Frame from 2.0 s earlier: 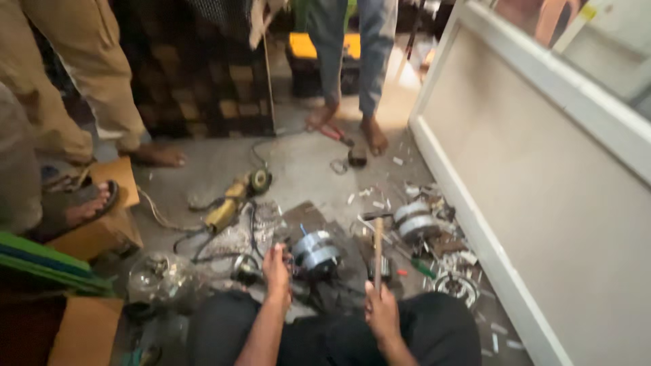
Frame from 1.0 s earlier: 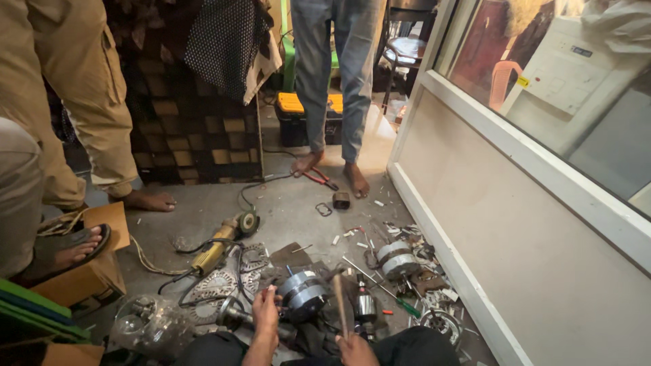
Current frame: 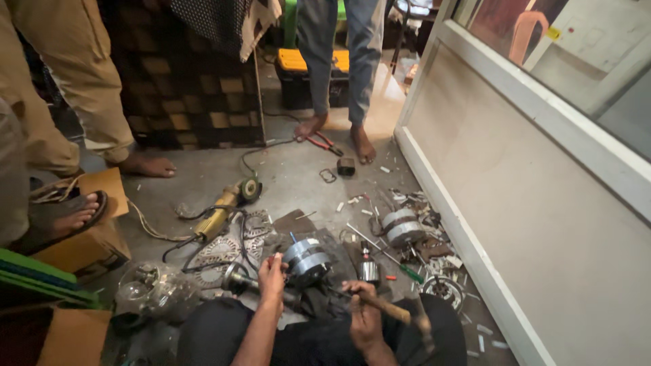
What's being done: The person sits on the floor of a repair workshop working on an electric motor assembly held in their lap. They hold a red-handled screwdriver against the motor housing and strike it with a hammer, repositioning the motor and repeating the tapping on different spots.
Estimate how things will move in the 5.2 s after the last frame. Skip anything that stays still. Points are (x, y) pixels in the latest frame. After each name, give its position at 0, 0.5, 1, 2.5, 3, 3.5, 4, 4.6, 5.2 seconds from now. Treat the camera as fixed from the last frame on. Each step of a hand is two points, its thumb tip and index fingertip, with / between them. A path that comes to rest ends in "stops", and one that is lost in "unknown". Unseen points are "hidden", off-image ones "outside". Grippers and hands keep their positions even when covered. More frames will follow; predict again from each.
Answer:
wooden-handled hammer: (392, 309) (326, 276) (364, 261) (378, 260) (375, 259) (368, 260) (366, 260) (355, 261) (352, 262)
red chisel-like screwdriver: hidden hidden hidden hidden hidden hidden outside (260, 297) (263, 299)
right hand: (354, 295)/(352, 291) (337, 310)/(340, 312) (360, 306)/(358, 303) (367, 292)/(363, 301) (364, 291)/(362, 302) (358, 292)/(355, 300) (356, 293)/(359, 307) (345, 287)/(349, 299) (342, 286)/(345, 296)

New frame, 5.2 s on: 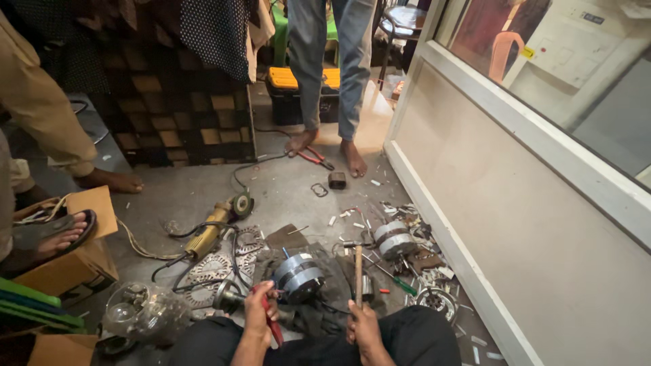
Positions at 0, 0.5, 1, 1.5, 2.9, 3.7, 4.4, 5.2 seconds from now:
wooden-handled hammer: (359, 276) (356, 277) (355, 280) (360, 273) (358, 274) (311, 261) (333, 249) (367, 241)
red chisel-like screwdriver: (271, 317) (273, 318) (272, 319) (276, 311) (280, 282) (289, 276) (289, 266) (292, 264)
left hand: (267, 284)/(269, 286) (271, 285)/(272, 284) (273, 289)/(273, 288) (277, 303)/(276, 287) (310, 277)/(307, 269) (292, 306)/(286, 265) (293, 294)/(287, 252) (300, 290)/(289, 250)
right hand: (350, 301)/(354, 312) (349, 303)/(352, 313) (349, 307)/(351, 317) (353, 310)/(353, 321) (349, 309)/(349, 318) (316, 296)/(314, 298) (330, 280)/(329, 281) (356, 276)/(356, 263)

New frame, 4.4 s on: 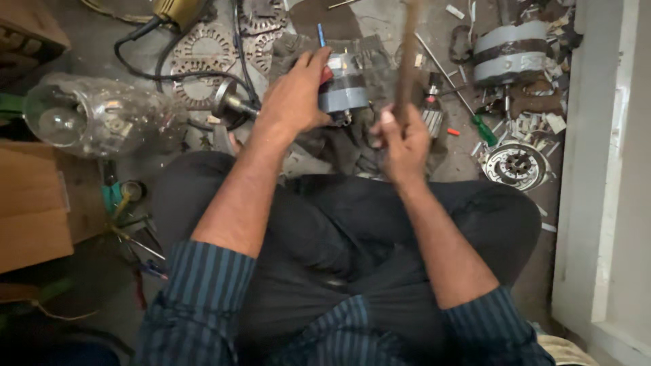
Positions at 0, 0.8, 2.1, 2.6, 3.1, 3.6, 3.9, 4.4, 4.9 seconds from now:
wooden-handled hammer: (407, 61) (489, 72) (405, 63) (395, 50) (423, 36) (453, 24) (494, 41) (543, 51) (522, 52)
red chisel-like screwdriver: (324, 75) (330, 75) (331, 60) (314, 63) (315, 94) (343, 59) (357, 40) (396, 68) (410, 77)
grey motor with blue shaft: (336, 84) (345, 86) (357, 79) (364, 75) stops
left hand: (325, 120)/(324, 49) (337, 119)/(328, 47) (356, 95)/(337, 36) (305, 41)/(313, 42) (311, 51)/(312, 42) (338, 27)/(342, 22) (366, 45)/(369, 35) (401, 81)/(410, 56) (416, 96)/(426, 64)
right hand: (387, 115)/(385, 115) (439, 132)/(444, 106) (393, 113)/(392, 94) (385, 95)/(383, 74) (399, 78)/(399, 55) (421, 71)/(422, 49) (454, 102)/(458, 81) (486, 115)/(492, 94) (474, 119)/(480, 100)

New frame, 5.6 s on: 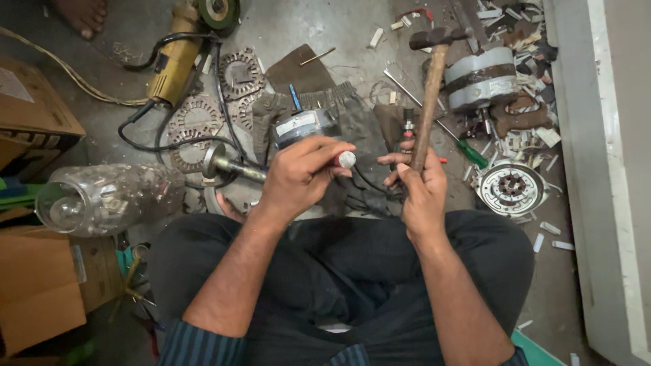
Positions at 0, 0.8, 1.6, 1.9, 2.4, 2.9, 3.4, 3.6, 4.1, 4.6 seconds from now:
wooden-handled hammer: (429, 102) (400, 110) (350, 120) (342, 121) (340, 123) (340, 123) (342, 124) (341, 123) (343, 123) (385, 117)
red chisel-like screwdriver: (343, 160) (338, 152) (330, 152) (336, 159) (339, 164) (324, 155) (329, 152) (334, 149) (331, 140) (339, 138)
left hand: (339, 166)/(350, 145) (340, 162)/(343, 140) (340, 162)/(340, 142) (341, 168)/(341, 145) (337, 169)/(344, 149) (337, 166)/(333, 144) (336, 161)/(339, 143) (335, 158)/(340, 141) (333, 152)/(331, 133) (337, 152)/(337, 127)
right hand: (402, 165)/(405, 145) (385, 170)/(384, 152) (351, 177)/(349, 155) (344, 180)/(342, 160) (343, 180)/(340, 160) (345, 181)/(341, 157) (345, 183)/(341, 159) (343, 182)/(339, 159) (345, 180)/(342, 157) (381, 184)/(378, 169)

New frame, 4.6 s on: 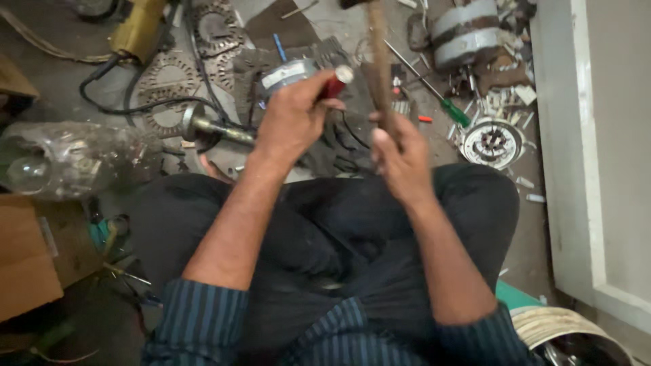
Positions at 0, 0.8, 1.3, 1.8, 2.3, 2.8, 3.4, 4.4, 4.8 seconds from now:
wooden-handled hammer: (380, 63) (466, 237) (451, 154) (450, 166) (450, 178) (442, 173) (434, 173) (435, 172) (430, 151)
red chisel-like screwdriver: (336, 84) (346, 86) (343, 88) (346, 87) (340, 95) (311, 82) (301, 95) (293, 54) (280, 57)
grey motor with blue shaft: (290, 80) (290, 80) (290, 80) (290, 80) (290, 80) (290, 80) (290, 89) (299, 101) (292, 98)
left hand: (334, 100)/(334, 72) (345, 98)/(345, 78) (344, 101)/(344, 76) (344, 99)/(349, 75) (342, 107)/(342, 84) (326, 91)/(325, 83) (331, 102)/(332, 85) (312, 115)/(295, 48) (299, 118)/(269, 51)
right hand: (377, 132)/(373, 119) (445, 211)/(449, 212) (434, 226)/(424, 228) outside (440, 243)/(429, 243) (431, 223)/(415, 235) (422, 224)/(410, 238) (426, 219)/(411, 231) (409, 202)/(406, 222)

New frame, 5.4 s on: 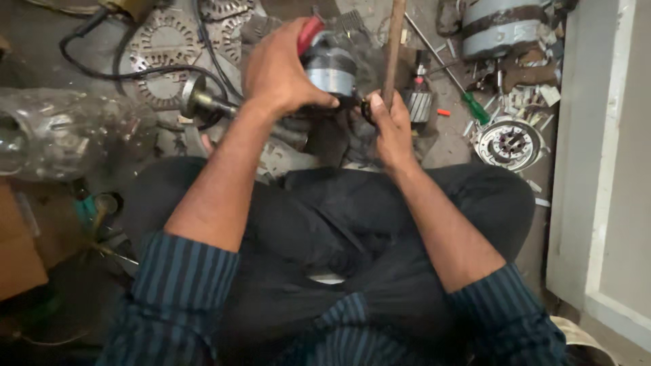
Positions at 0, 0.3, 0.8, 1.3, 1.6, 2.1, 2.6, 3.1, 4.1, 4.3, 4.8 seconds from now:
wooden-handled hammer: (393, 51) (382, 54) (379, 49) (388, 52) (388, 54) (385, 58) (384, 61) (373, 66) (385, 48) (384, 47) (389, 42)
red chisel-like screwdriver: (307, 35) (283, 40) (242, 78) (313, 69) (316, 70) (324, 79) (320, 103) (349, 131) (322, 95) (317, 93) (316, 98)
grey motor with blue shaft: (325, 71) (312, 71) (318, 73) stops
left hand: (328, 101)/(306, 23) (314, 106)/(276, 12) (219, 42)/(228, 22) (331, 76)/(323, 55) (331, 77)/(324, 58) (330, 82)/(338, 63) (314, 105)/(342, 86) (330, 126)/(354, 112) (374, 135)/(395, 121) (372, 130)/(393, 121) (384, 124)/(399, 110)
right hand: (377, 97)/(369, 98) (372, 99)/(362, 99) (368, 96)/(362, 99) (374, 94)/(370, 103) (374, 94)/(370, 101) (374, 94)/(367, 98) (371, 96)/(368, 105) (366, 100)/(351, 93) (377, 103)/(372, 95) (383, 99)/(371, 93) (383, 97)/(380, 89)

